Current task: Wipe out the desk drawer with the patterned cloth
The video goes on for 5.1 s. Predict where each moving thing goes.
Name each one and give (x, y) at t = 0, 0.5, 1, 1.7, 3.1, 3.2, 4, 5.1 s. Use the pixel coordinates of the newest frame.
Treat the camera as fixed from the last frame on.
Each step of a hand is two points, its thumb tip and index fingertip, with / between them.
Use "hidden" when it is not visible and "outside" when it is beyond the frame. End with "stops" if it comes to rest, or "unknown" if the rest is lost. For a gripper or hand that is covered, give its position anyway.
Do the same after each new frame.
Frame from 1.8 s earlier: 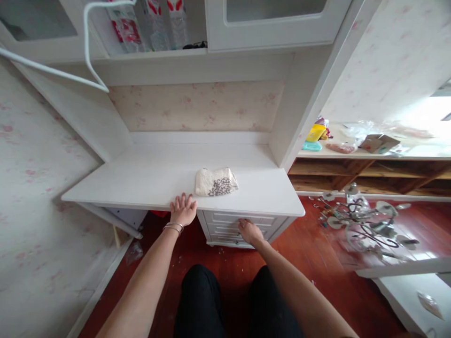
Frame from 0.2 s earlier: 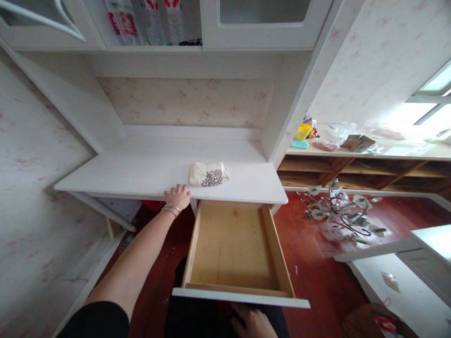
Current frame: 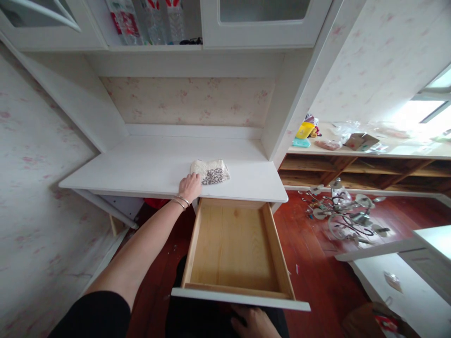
cream cloth with brown pattern: (210, 173) (209, 173) (212, 185) (227, 212) (244, 222) (247, 223) (238, 258) (242, 219)
left hand: (199, 185)/(199, 180) (205, 182)/(208, 178) (214, 204)/(218, 183) (225, 230)/(235, 218) (251, 232)/(253, 224) (254, 234)/(256, 226) (233, 275)/(245, 265) (243, 237)/(251, 221)
right hand: (237, 323)/(227, 309) (240, 320)/(230, 313) (236, 314)/(228, 308) (236, 312)/(228, 304) (239, 309)/(230, 306) (239, 309)/(230, 307) (238, 312)/(230, 309) (240, 313)/(230, 309)

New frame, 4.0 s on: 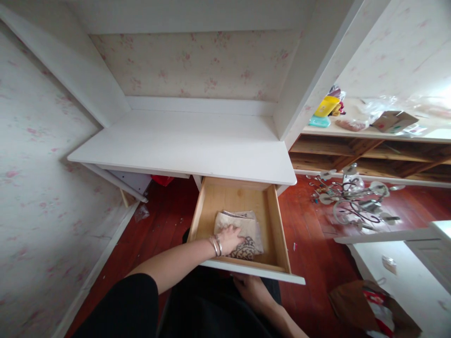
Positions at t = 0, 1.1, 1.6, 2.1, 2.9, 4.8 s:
cream cloth with brown pattern: (239, 234) (245, 199) (253, 222) (241, 213) (223, 200) (220, 226)
left hand: (233, 248)/(244, 241) (245, 215)/(254, 201) (252, 238)/(260, 232) unknown

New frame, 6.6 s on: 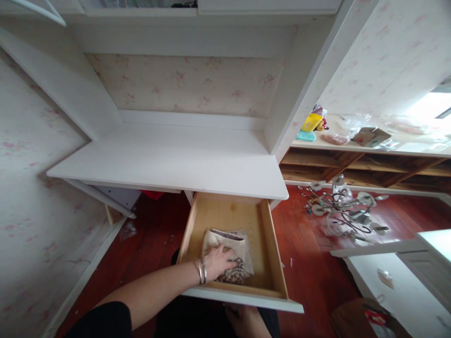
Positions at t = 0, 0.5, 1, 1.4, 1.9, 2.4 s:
cream cloth with brown pattern: (228, 254) (214, 224) (231, 216) (245, 224) (241, 255) (213, 238)
left hand: (224, 269)/(237, 265) (207, 240)/(222, 231) (225, 235)/(242, 222) (245, 243)/(259, 232) (239, 275)/(250, 272) (208, 251)/(219, 245)

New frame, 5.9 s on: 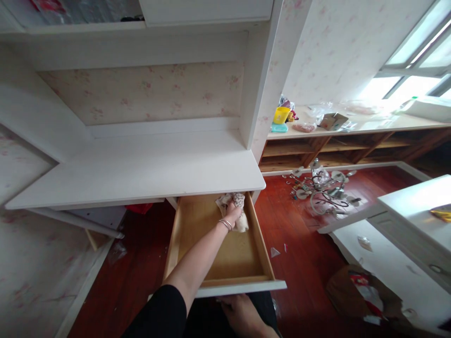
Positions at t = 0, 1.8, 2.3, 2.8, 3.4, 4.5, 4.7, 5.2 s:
cream cloth with brown pattern: (234, 209) (190, 217) (194, 214) (198, 210) (241, 210) (183, 262) (184, 254) (189, 219)
left hand: (247, 207)/(244, 201) (187, 222)/(187, 224) unknown

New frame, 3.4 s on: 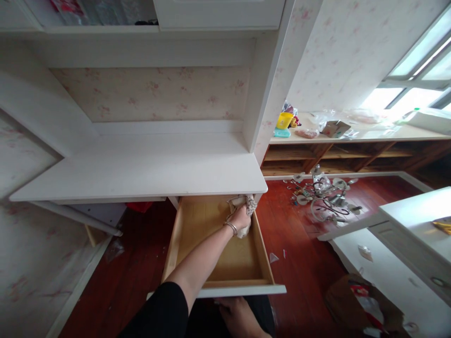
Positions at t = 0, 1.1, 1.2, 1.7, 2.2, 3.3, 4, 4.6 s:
cream cloth with brown pattern: (242, 212) (183, 261) (184, 254) (190, 219) (181, 227) (244, 275) (281, 269) (251, 213)
left hand: (251, 216)/(252, 208) (192, 267)/(189, 269) (185, 253)/(183, 257) (189, 217)/(189, 217) (169, 227)/(182, 224) (244, 289)/(246, 282) (265, 286)/(285, 275) (246, 209)/(255, 205)

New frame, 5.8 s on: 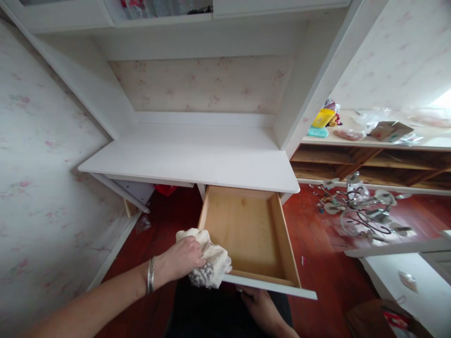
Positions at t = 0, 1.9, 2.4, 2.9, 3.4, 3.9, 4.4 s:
cream cloth with brown pattern: hidden (198, 240) (299, 269) (225, 250) (164, 252) (189, 272) (191, 268)
white-fronted wooden desk drawer: (246, 240) (246, 231) (244, 230) (243, 227) (245, 217) (245, 201) (242, 199)
right hand: (242, 294)/(233, 286) (238, 275)/(234, 273) (251, 266)/(250, 259) (241, 272)/(236, 267) (241, 248)/(236, 242) (240, 212)/(238, 208) (241, 200)/(238, 196)

